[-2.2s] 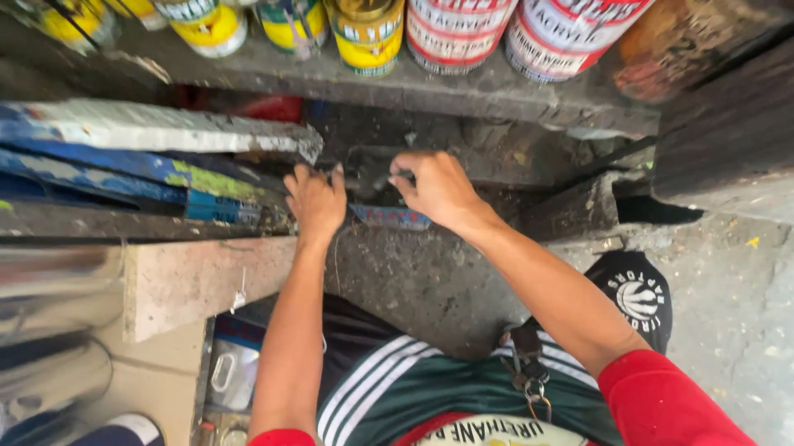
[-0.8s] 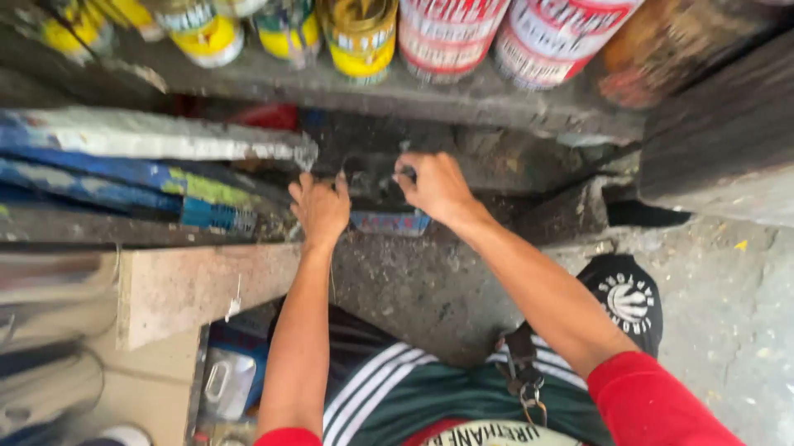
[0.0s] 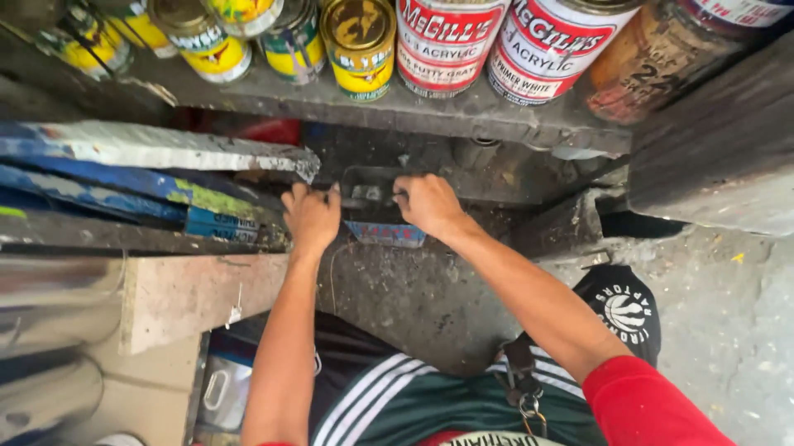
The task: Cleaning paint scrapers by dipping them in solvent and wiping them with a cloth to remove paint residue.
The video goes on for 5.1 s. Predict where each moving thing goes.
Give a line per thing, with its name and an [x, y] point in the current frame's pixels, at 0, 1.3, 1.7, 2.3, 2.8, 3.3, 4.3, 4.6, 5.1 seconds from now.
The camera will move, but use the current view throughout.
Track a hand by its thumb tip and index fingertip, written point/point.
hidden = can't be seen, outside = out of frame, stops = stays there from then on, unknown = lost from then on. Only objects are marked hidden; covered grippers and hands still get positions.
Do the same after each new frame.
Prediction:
long metal paint scraper: [328, 196] [309, 204] [308, 202] [313, 200] [310, 205] [334, 201] [336, 202] [343, 202] [347, 200]
small dark cleaning brush: [395, 196] [401, 196] [401, 200] [393, 198] [407, 198] [378, 201] [379, 208] [391, 198] [379, 203]
left hand: [335, 191]/[325, 205] [283, 193]/[271, 211] [279, 190]/[267, 211] [280, 190]/[273, 215] [280, 197]/[272, 217] [320, 190]/[312, 208] [322, 190]/[315, 207] [326, 199]/[314, 203] [340, 198]/[330, 191]
right hand: [401, 198]/[398, 196] [407, 197]/[404, 191] [408, 206]/[408, 204] [401, 204]/[397, 196] [418, 197]/[418, 192] [382, 203]/[378, 198] [392, 210]/[388, 206] [402, 198]/[399, 194] [387, 205]/[382, 201]

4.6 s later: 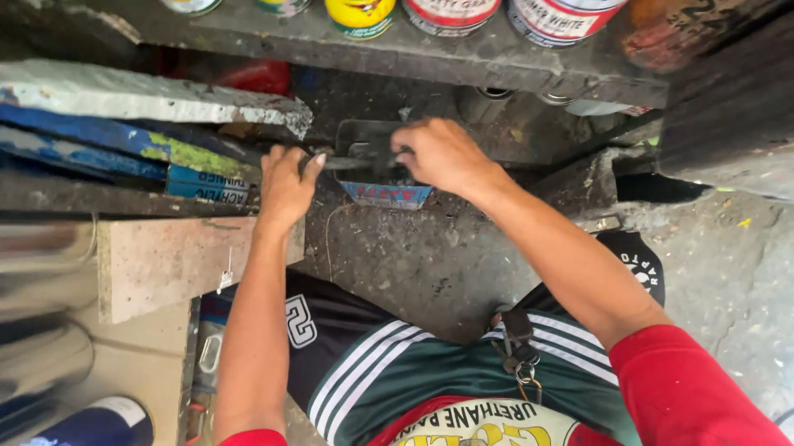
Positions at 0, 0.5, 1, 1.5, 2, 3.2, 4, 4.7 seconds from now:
long metal paint scraper: [337, 162] [342, 160] [344, 162] [339, 161] [319, 163] [299, 156] stops
small dark cleaning brush: [391, 159] [377, 164] [376, 167] [383, 161] [385, 157] [392, 163] [385, 171] [384, 161]
left hand: [319, 159]/[306, 163] [334, 158]/[324, 150] [336, 157]/[328, 148] [321, 165]/[321, 148] [294, 174]/[294, 152] [251, 161]/[247, 141] [245, 170]/[239, 153] [242, 167]/[236, 147]
right hand: [403, 159]/[399, 155] [386, 167]/[381, 162] [380, 171]/[377, 164] [390, 164]/[386, 160] [393, 160]/[390, 155] [400, 164]/[397, 158] [393, 174]/[391, 168] [396, 166]/[392, 163]

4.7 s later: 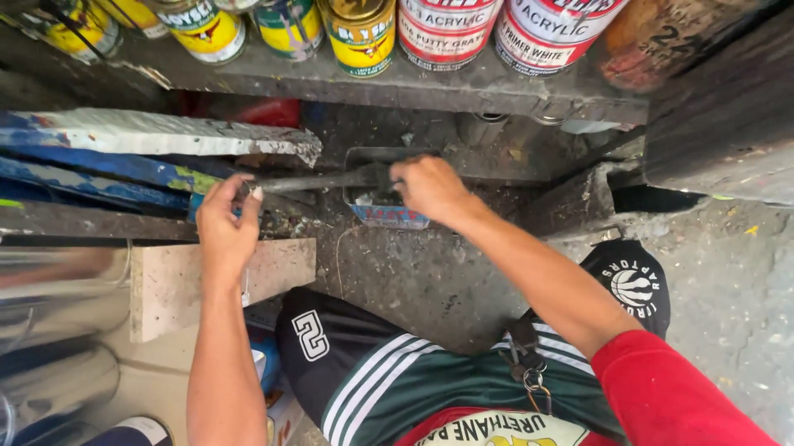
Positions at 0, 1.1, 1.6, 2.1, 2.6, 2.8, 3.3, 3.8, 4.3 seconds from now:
small dark cleaning brush: [390, 185] [406, 168] [408, 180] [401, 176] [404, 178] [415, 177] [405, 174] [390, 177] [403, 179]
left hand: [258, 195]/[253, 177] [253, 193]/[251, 176] [252, 192]/[250, 174] [249, 191]/[247, 175] [256, 187]/[252, 175] [278, 186]/[269, 187] [257, 173]/[254, 201] [250, 177]/[250, 204] [247, 179]/[247, 206]
right hand: [400, 189]/[397, 186] [419, 165]/[416, 161] [413, 178]/[411, 172] [407, 178]/[404, 172] [410, 180]/[409, 177] [420, 182]/[417, 178] [416, 180]/[410, 176] [400, 183]/[395, 179] [411, 183]/[409, 180]

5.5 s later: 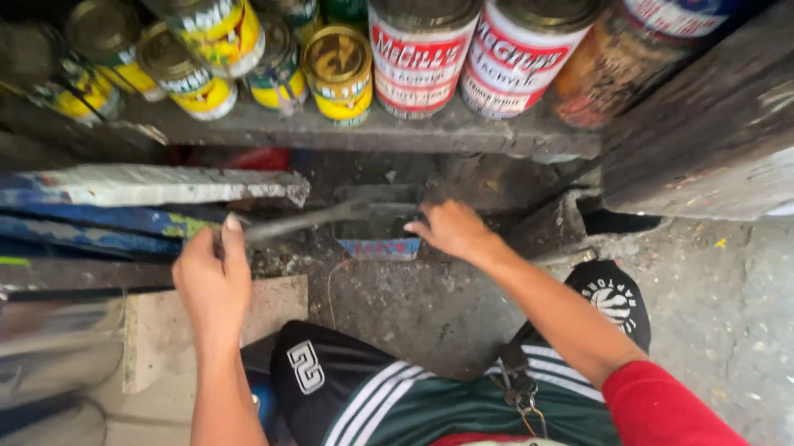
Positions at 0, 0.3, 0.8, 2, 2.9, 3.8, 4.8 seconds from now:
long metal paint scraper: [301, 221] [317, 248] [335, 301] [356, 263] [379, 410] hidden hidden
left hand: [232, 228]/[228, 263] [265, 257]/[253, 280] [348, 329]/[326, 348] [351, 311]/[351, 341] outside unknown
right hand: [413, 227]/[424, 217] [415, 212]/[421, 196] [444, 242]/[444, 207] outside unknown

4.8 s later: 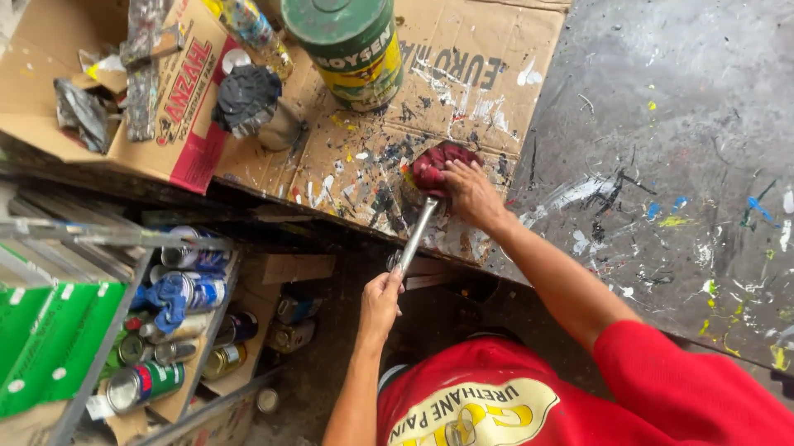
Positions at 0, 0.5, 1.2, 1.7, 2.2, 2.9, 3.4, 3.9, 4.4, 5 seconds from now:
long metal paint scraper: [419, 229] [400, 231] [410, 217] [409, 215] [436, 154] [428, 128] [422, 142] [379, 195] [373, 221] [379, 242]
red and black cloth: [440, 167] [422, 197] [405, 234] [408, 204] [429, 168] [421, 155] [423, 166] [385, 196] [380, 216] [393, 223]
left hand: [399, 268]/[404, 292] [380, 248]/[387, 278] [393, 254]/[396, 279] [406, 226]/[388, 211] [437, 157]/[436, 138] [428, 122]/[421, 109] [405, 135]/[389, 127] [352, 209]/[330, 220] [362, 233]/[347, 249] [370, 267]/[355, 285]
right hand: [446, 184]/[442, 176] [429, 218]/[416, 198] [395, 250]/[398, 240] [409, 222]/[411, 205] [420, 198]/[418, 186] [397, 154]/[408, 150] [400, 173]/[415, 169] [377, 199]/[383, 188] [361, 224]/[357, 214] [385, 237]/[374, 227]

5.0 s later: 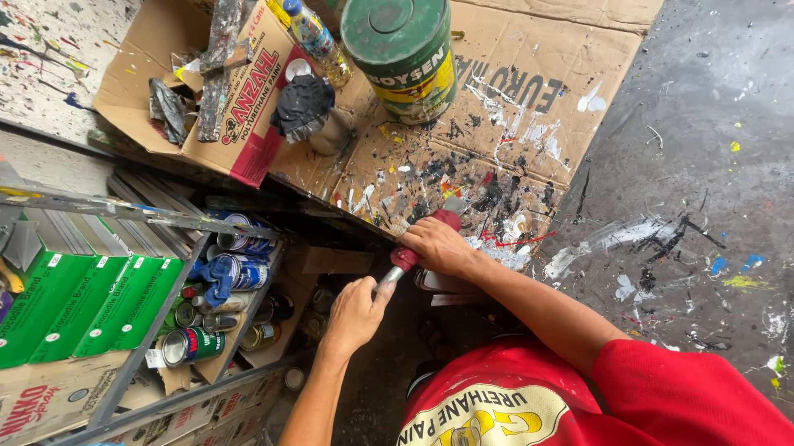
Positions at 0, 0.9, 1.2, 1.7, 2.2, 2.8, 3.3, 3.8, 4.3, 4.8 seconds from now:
long metal paint scraper: [403, 260] [428, 251] [417, 246] [430, 247] [432, 240] [453, 262] [484, 270] [458, 276] [458, 271] [449, 332]
red and black cloth: [422, 240] [449, 188] [508, 119] [457, 175] [457, 159] [470, 216] [504, 228] [482, 229] [495, 232] [495, 295]
left hand: [390, 284]/[376, 298] [405, 313]/[394, 326] [387, 318]/[384, 335] [409, 320]/[399, 320] [409, 319]/[399, 321] [442, 315]/[428, 311] [468, 323]/[453, 324] [441, 331]/[430, 339] [437, 322]/[425, 329] [398, 381]/[390, 380]
right hand: [412, 254]/[402, 243] [453, 184]/[437, 163] [501, 108]/[496, 123] [450, 157]/[442, 147] [452, 126]/[445, 142] [482, 190]/[479, 196] [523, 207]/[521, 202] [504, 202]/[497, 201] [522, 210]/[521, 199] [526, 268]/[517, 270]

